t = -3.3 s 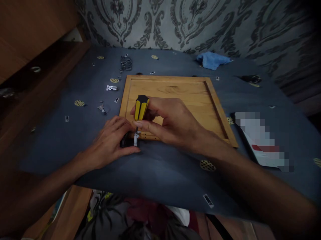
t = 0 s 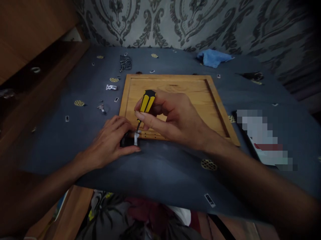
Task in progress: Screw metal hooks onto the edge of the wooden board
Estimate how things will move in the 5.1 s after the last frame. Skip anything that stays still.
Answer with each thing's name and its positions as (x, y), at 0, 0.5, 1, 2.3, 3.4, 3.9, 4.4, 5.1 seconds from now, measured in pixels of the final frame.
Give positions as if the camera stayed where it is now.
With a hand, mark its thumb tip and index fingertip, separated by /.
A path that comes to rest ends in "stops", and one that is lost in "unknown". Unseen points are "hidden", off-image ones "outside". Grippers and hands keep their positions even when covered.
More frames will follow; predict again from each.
left hand: (143, 148)/(135, 133) (142, 149)/(135, 133) (142, 148)/(136, 133) (138, 152)/(131, 128) (140, 149)/(137, 133) stops
right hand: (129, 117)/(144, 119) (128, 116)/(138, 118) (129, 117)/(138, 117) (131, 115)/(144, 117) (135, 111)/(144, 116) (132, 110)/(142, 114) (131, 113)/(140, 115) (129, 116)/(139, 119)

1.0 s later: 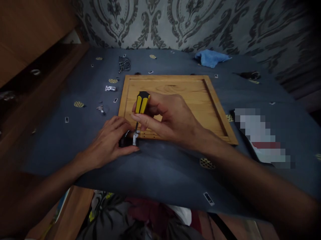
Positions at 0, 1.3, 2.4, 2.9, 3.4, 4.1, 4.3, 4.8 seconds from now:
yellow and black screwdriver: (140, 109) (143, 107) (145, 104) (146, 104) (146, 104) (143, 108) (153, 95) (146, 106)
left hand: (141, 147)/(135, 134) (137, 152)/(130, 129) (139, 149)/(136, 133) stops
right hand: (127, 117)/(137, 117) (129, 115)/(143, 117) (133, 111)/(143, 116) (130, 110)/(141, 114) (130, 113)/(139, 115) (127, 116)/(137, 119) (132, 105)/(143, 110) (130, 115)/(141, 117)

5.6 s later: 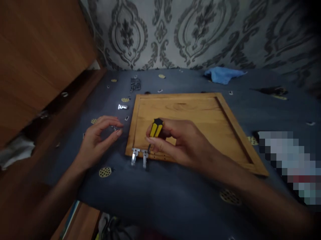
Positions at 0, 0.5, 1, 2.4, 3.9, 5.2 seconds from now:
yellow and black screwdriver: (154, 132) (155, 132) (155, 130) (155, 129) (155, 129) (175, 124)
left hand: (120, 129)/(121, 127) (114, 112)/(119, 110) (112, 118)/(112, 119) (131, 140)/(126, 138) (149, 172)/(143, 153) (148, 169)/(143, 153)

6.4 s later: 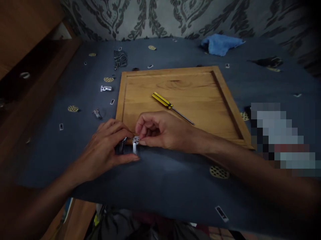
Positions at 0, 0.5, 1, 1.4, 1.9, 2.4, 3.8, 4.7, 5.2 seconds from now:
right hand: (138, 143)/(138, 135) (137, 141)/(136, 137) (135, 141)/(136, 139) (139, 137)/(142, 140) (139, 141)/(136, 143) (138, 139)/(135, 141) (144, 144)/(139, 142) (147, 140)/(130, 141) (146, 140)/(133, 139)

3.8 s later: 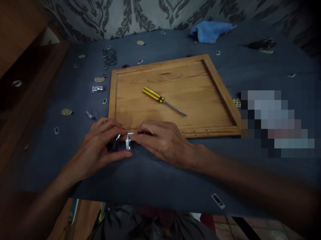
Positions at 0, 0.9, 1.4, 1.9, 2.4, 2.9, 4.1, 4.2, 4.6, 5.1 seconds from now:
yellow and black screwdriver: (160, 99) (160, 99) (160, 99) (160, 99) (160, 96) (153, 107) (150, 115) (144, 116) (120, 114) (117, 106)
right hand: (136, 140)/(132, 138) (139, 136)/(123, 138) (139, 136)/(127, 136) (142, 127)/(133, 128) (166, 102)/(159, 95) (137, 129)/(143, 116) (133, 130)/(136, 122) (132, 131)/(133, 124) (123, 129)/(129, 126) (109, 122)/(127, 122)

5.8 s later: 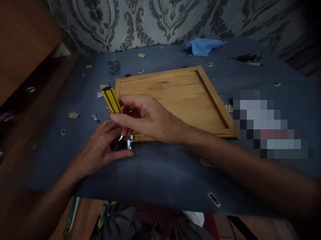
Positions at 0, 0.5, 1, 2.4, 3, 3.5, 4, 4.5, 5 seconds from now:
yellow and black screwdriver: (115, 107) (123, 106) (127, 106) (113, 117) (118, 113) (118, 113) (143, 112) (145, 123) (149, 125)
right hand: (103, 121)/(118, 119) (103, 118)/(123, 118) (115, 113)/(128, 117) (111, 127)/(117, 129) (111, 125)/(119, 121) (112, 127)/(121, 122) (135, 115)/(144, 121) (146, 132)/(142, 130) (141, 152)/(131, 146)

